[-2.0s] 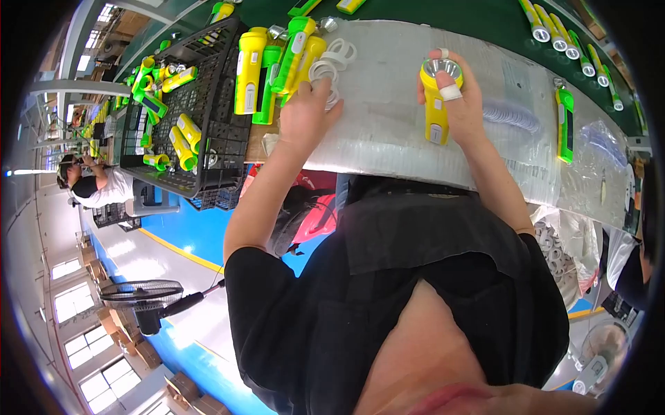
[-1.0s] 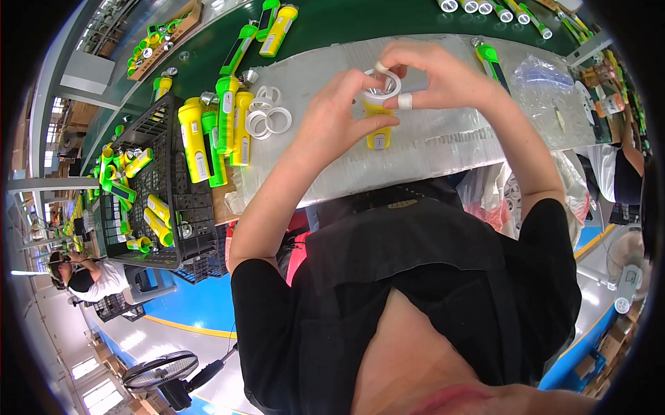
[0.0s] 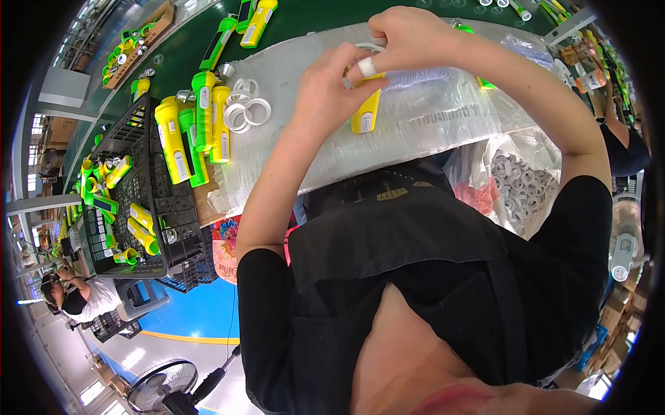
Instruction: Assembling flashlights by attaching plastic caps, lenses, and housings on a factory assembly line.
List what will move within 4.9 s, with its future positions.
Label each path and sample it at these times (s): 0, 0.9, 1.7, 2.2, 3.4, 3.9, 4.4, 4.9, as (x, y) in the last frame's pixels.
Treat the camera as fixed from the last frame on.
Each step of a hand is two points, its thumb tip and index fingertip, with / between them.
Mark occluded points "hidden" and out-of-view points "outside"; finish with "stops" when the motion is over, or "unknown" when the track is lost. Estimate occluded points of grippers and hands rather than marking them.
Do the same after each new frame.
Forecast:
yellow and green flashlight: (366, 102) (391, 85) outside stops
yellow and green flashlight: (259, 22) (259, 22) (293, 10) (373, 122) (390, 130) (362, 128) (392, 121) (360, 115)
white plastic ring cap: (366, 60) (414, 62) outside stops
left hand: (382, 80)/(365, 57) (394, 129)/(368, 48) (297, 22)/(277, 6) (312, 40)/(367, 50) (362, 101)/(371, 80) (328, 113)/(337, 88) (303, 111)/(311, 88) (308, 115)/(315, 98)
right hand: (376, 72)/(391, 43) (409, 74)/(400, 40) outside (367, 92)/(344, 97) (370, 99)/(354, 97) (346, 111)/(329, 108) (356, 142)/(351, 106) (352, 132)/(352, 90)

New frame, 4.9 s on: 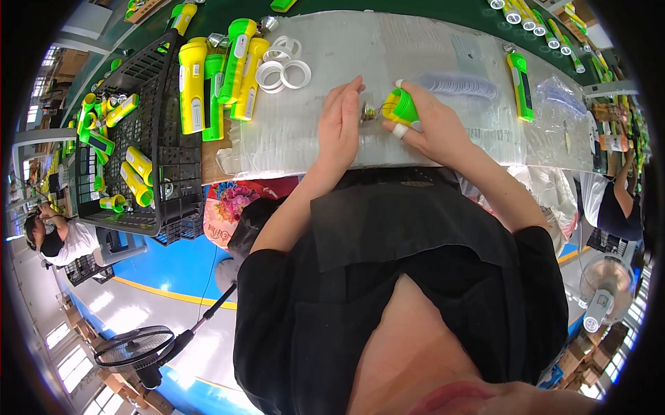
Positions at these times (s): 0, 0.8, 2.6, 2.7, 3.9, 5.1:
yellow and green flashlight: (403, 109) (403, 111) (407, 89) (408, 89) (422, 93) outside
white plastic ring cap: hidden (294, 73) (396, 48) (396, 48) (433, 62) outside
left hand: (351, 94)/(360, 78) (344, 74)/(351, 51) (389, 81)/(390, 54) (389, 83)/(392, 55) (431, 86)/(428, 57) outside
right hand: (390, 123)/(401, 81) (383, 91)/(385, 60) (390, 67)/(374, 41) (390, 66)/(376, 43) (420, 71)/(436, 48) outside

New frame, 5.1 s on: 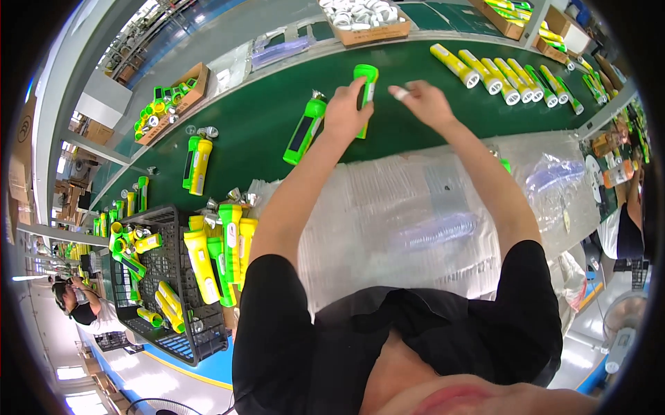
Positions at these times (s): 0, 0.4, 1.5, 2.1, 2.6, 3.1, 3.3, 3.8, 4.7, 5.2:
green and yellow solar flashlight: (364, 99) (396, 229) (411, 313) (368, 331) (355, 282) (359, 282) (360, 284) (361, 290) (379, 290) (376, 300)
white plastic ring cap: hidden hidden hidden hidden hidden (322, 277) (327, 280) (338, 293) (385, 268) (383, 279)
clear plastic lens: hidden hidden hidden (344, 335) (334, 293) (347, 300) (349, 299) (360, 297) (380, 293) (377, 308)
left hand: (371, 104)/(364, 77) (357, 172)/(352, 155) (388, 248)/(388, 221) (355, 296)/(371, 272) (286, 250)/(273, 239) (320, 245)/(315, 238) (336, 264)/(330, 252) (355, 273)/(345, 257) (398, 262)/(385, 246) (399, 269)/(385, 254)
right hand: (394, 92)/(409, 86) (403, 190)/(376, 190) (414, 272)/(399, 253) (359, 290)/(350, 272) (355, 248)/(340, 228) (355, 256)/(348, 229) (353, 255)/(346, 230) (356, 257)/(347, 219) (407, 257)/(402, 232) (402, 272)/(401, 250)

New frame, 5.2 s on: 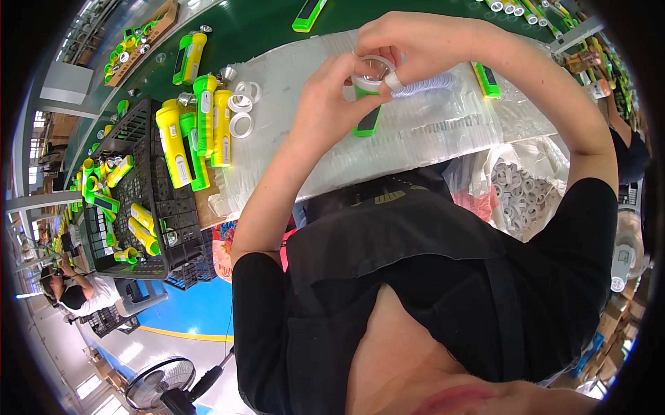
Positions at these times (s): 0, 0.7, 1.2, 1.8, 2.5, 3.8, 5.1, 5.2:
green and yellow solar flashlight: (368, 102) (368, 108) (372, 97) outside outside stops
green and yellow solar flashlight: (310, 13) (310, 13) (310, 13) outside (369, 89) (420, 133) (340, 97) (339, 97)
white plastic ring cap: (372, 72) (369, 72) (394, 68) outside outside stops
white plastic ring cap: hidden hidden hidden hidden hidden hidden (246, 106) (255, 96)
clear plastic lens: (372, 71) (369, 71) (394, 66) (410, 5) outside hidden hidden hidden
clear plastic lens: hidden hidden hidden hidden hidden (374, 86) (331, 77) (330, 76)
left hand: (386, 96)/(369, 74) (384, 90)/(366, 70) (388, 128)/(359, 45) (353, 16)/outside (330, 53)/(315, 34) (383, 99)/(374, 73) (256, 122)/(249, 100) (260, 103)/(256, 86)
right hand: (389, 88)/(384, 63) (368, 79)/(378, 50) (390, 83)/(383, 52) outside (366, 67)/(345, 61) (417, 96)/(395, 92) (326, 82)/(311, 72) (326, 81)/(311, 71)

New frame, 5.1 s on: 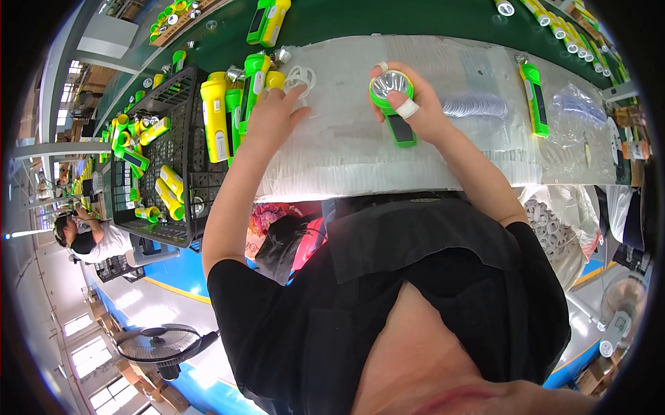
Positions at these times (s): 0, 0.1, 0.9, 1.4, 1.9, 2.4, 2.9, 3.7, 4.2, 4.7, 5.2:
green and yellow solar flashlight: (396, 109) (395, 108) (406, 115) (416, 117) (416, 118) (408, 105) (462, 72) (471, 8) stops
green and yellow solar flashlight: (535, 100) (535, 100) (535, 100) (535, 100) (535, 100) (535, 100) (535, 100) (472, 83) (415, 169) (464, 165) (427, 156)
white plastic ring cap: (296, 91) (308, 85) (398, 81) (425, 85) (425, 77) (404, 77) (427, 29) (469, 11) stops
clear plastic lens: (391, 86) (390, 85) (400, 83) (427, 85) (416, 79) (406, 75) (429, 44) (459, 5) stops
clear plastic lens: hidden hidden hidden hidden hidden hidden hidden hidden hidden (426, 101) (416, 120)
left hand: (304, 109)/(300, 86) (313, 94)/(311, 75) (398, 110)/(399, 79) (432, 112)/(424, 84) (433, 105)/(426, 80) (417, 98)/(397, 71) (443, 25)/(445, 16) (426, 33)/(447, 52) (406, 125)/(421, 116) (433, 115)/(432, 85) (403, 122)/(421, 105)
right hand: (386, 90)/(371, 74) (385, 89)/(371, 73) (408, 96)/(400, 60) (438, 106)/(434, 79) (419, 91)/(443, 67) (384, 131)/(404, 99) (483, 84)/(480, 85) (452, 87)/(481, 57) (394, 129)/(380, 117) (474, 126)/(457, 113) (413, 122)/(400, 115)

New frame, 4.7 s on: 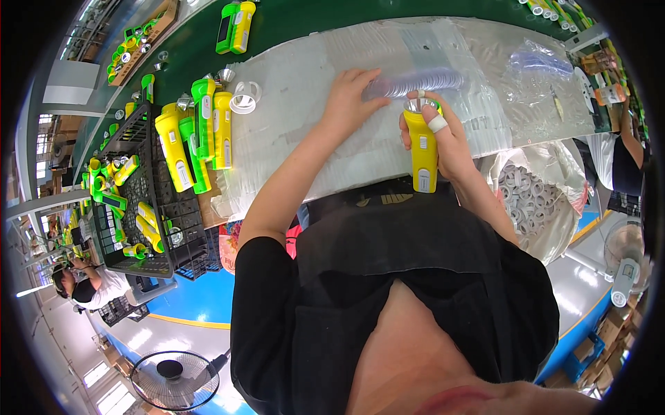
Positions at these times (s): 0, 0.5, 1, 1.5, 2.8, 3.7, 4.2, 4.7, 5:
green and yellow solar flashlight: (423, 145) (377, 143) (331, 110) (339, 101) (360, 110) (363, 118) (360, 116) (362, 98) (339, 35)
white plastic ring cap: hidden hidden hidden (264, 77) (365, 75) (367, 75) (363, 75) (382, 76) (349, 15)
clear plastic lens: (376, 88) (359, 110) (325, 78) (331, 75) (365, 73) (367, 72) (363, 72) (354, 33) (350, 14)
left hand: (386, 101)/(379, 71) (345, 115)/(362, 93) (286, 90)/(265, 65) (273, 88)/(260, 77) (378, 101)/(358, 76) (383, 96)/(362, 75) (373, 94)/(354, 72) (376, 114)/(364, 69) (359, 52)/(330, 20)
right hand: (425, 103)/(406, 94) (356, 113)/(345, 108) (318, 86)/(304, 80) (325, 86)/(312, 69) (376, 91)/(376, 63) (369, 95)/(377, 48) (358, 87)/(368, 58) (349, 47)/(357, 25) (326, 20)/(349, 4)

